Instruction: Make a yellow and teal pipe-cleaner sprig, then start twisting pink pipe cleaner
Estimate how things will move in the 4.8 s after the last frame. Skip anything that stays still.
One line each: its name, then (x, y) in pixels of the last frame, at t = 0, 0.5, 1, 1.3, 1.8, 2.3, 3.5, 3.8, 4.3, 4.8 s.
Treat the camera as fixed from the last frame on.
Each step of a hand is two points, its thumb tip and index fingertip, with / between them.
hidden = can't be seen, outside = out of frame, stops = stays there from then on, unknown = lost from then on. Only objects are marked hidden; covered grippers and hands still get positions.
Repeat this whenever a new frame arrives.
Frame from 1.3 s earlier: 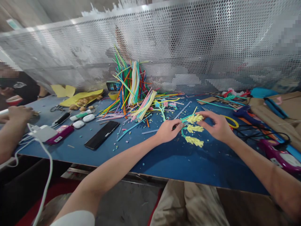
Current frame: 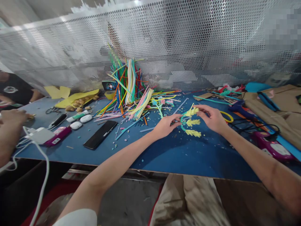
yellow and teal pipe-cleaner sprig: (188, 122) (187, 123) (187, 123) (188, 123) (187, 125) (188, 125) (188, 123) (186, 119) (184, 117) (184, 117)
left hand: (181, 124)/(183, 117) (181, 125)/(182, 118) (181, 125)/(182, 119) (182, 125)/(183, 118) (167, 112)/(175, 120) (175, 119)/(178, 122) (181, 125)/(181, 125) (178, 121)/(179, 121) (179, 120)/(176, 123) (179, 120)/(175, 123)
right hand: (198, 113)/(194, 107) (197, 114)/(193, 109) (197, 114)/(193, 110) (197, 113)/(194, 108) (197, 114)/(193, 110) (197, 114)/(194, 110) (197, 113)/(193, 109) (198, 113)/(196, 104) (196, 116)/(194, 114) (193, 118)/(192, 117)

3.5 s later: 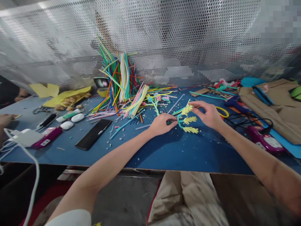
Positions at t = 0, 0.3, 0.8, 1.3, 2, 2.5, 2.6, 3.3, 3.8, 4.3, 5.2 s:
yellow and teal pipe-cleaner sprig: (184, 120) (182, 115) (180, 114) (179, 114) (179, 113) (178, 111) (178, 110) (177, 110) (175, 109) (180, 113) (172, 105)
left hand: (177, 122)/(177, 122) (174, 118)/(175, 118) (175, 117)/(172, 120) (175, 117)/(171, 121) (174, 116)/(170, 121) (174, 115)/(169, 121) (173, 115)/(169, 120) (174, 114)/(171, 120) (172, 112)/(169, 117) (175, 117)/(173, 115) (170, 110)/(168, 116)
right hand: (193, 110)/(189, 105) (193, 109)/(192, 100) (192, 112)/(190, 110) (189, 114)/(188, 114) (188, 113)/(189, 114) (186, 112)/(188, 113) (188, 111)/(189, 111) (188, 112)/(189, 113) (189, 115)/(186, 115) (186, 115)/(187, 115) (191, 111)/(189, 106)

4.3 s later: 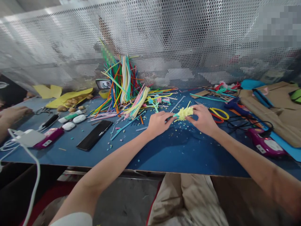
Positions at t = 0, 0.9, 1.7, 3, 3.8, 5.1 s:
yellow and teal pipe-cleaner sprig: (180, 115) (172, 107) (173, 108) (173, 106) (173, 107) (173, 100)
left hand: (175, 119)/(173, 117) (171, 112)/(169, 118) (172, 113)/(170, 119) (172, 112)/(170, 117) (172, 113)/(169, 116) (175, 112)/(176, 113)
right hand: (187, 117)/(188, 117) (191, 113)/(190, 108) (192, 113)/(189, 110) (191, 111)/(190, 111) (194, 108)/(191, 105) (174, 131)/(174, 128)

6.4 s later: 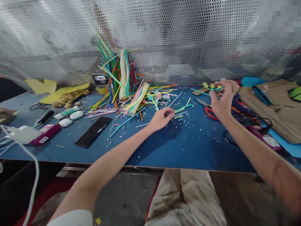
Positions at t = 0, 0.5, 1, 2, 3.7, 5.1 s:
green sprig with pink and blue flowers: (155, 100) (155, 100) (155, 100) (158, 98) (159, 106) (159, 106)
left hand: (176, 114)/(175, 115) (173, 118)/(173, 118) (152, 108)/(154, 107) (151, 102)/(152, 102) (153, 104)/(153, 105) (158, 84)/(157, 84)
right hand: (209, 93)/(210, 87) (183, 115)/(179, 111) (187, 115)/(184, 110) (188, 117)/(183, 112) (201, 99)/(194, 96) (197, 100)/(193, 99)

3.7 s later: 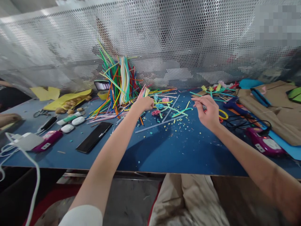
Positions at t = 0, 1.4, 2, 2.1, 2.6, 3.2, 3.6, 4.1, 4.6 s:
thin metal rod: hidden hidden hidden hidden hidden (200, 96) (184, 91) stops
bundle of pastel pipe cleaners: (142, 94) (142, 94) (142, 94) (142, 94) (142, 94) (142, 94) (142, 94) (142, 94) (138, 104)
mint green pipe-cleaner offcuts: (181, 112) (181, 112) (181, 112) (181, 112) (181, 112) (181, 112) (181, 112) (175, 107) (176, 107)
left hand: (153, 109)/(154, 109) (158, 89)/(156, 89) (157, 101)/(156, 101) (154, 105)/(154, 105) (167, 92)/(168, 93) (166, 121)/(166, 120) (166, 123)/(164, 122) (162, 109)/(159, 108) (141, 100)/(138, 101)
right hand: (199, 103)/(192, 100) (196, 104)/(192, 103) (196, 104)/(192, 103) (196, 104)/(192, 103) (197, 103)/(195, 97) (205, 98)/(202, 97) (199, 102)/(196, 103) stops

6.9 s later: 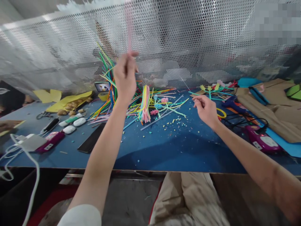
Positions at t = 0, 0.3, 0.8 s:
pink pipe cleaner: (129, 41) (179, 96) (202, 104)
thin metal rod: (188, 88) (185, 91) (205, 88)
left hand: (134, 60)/(141, 59) (172, 95)/(173, 98) (161, 107)/(161, 108)
right hand: (196, 101)/(193, 101) (195, 102)/(192, 100) (203, 95)/(202, 97)

